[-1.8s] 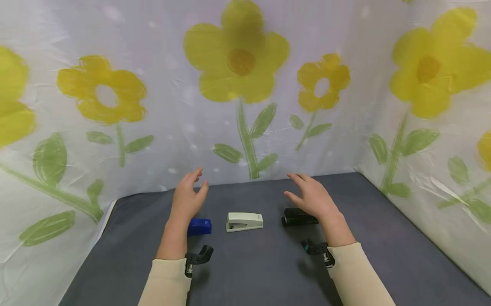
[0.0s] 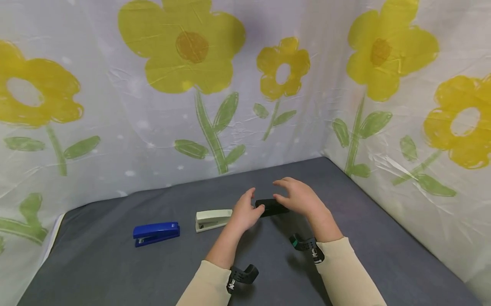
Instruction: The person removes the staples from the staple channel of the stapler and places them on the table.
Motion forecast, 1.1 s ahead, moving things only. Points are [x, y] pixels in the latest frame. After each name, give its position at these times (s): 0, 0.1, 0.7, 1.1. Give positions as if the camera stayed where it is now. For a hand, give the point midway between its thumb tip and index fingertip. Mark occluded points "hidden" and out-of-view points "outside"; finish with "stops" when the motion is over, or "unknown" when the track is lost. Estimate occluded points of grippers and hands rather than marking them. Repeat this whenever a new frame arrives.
left hand: [255, 195] [256, 197] [255, 207] [256, 209]
right hand: [269, 190] [267, 192] [260, 204] [260, 205]

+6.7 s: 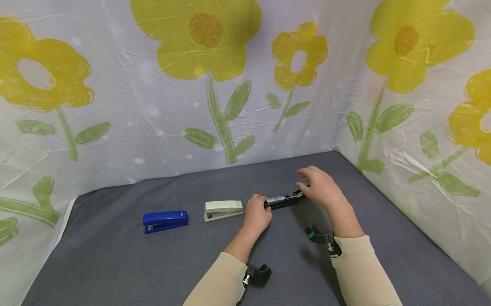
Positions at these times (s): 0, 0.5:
right hand: [292, 179] [281, 189]

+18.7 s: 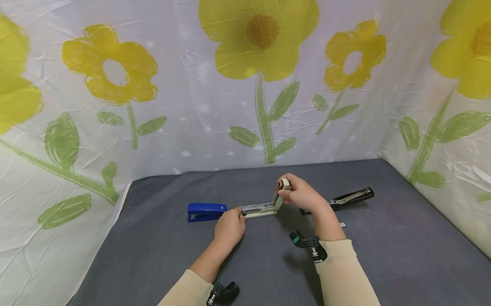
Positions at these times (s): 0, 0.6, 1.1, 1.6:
right hand: [274, 188] [292, 196] [290, 192] [276, 188]

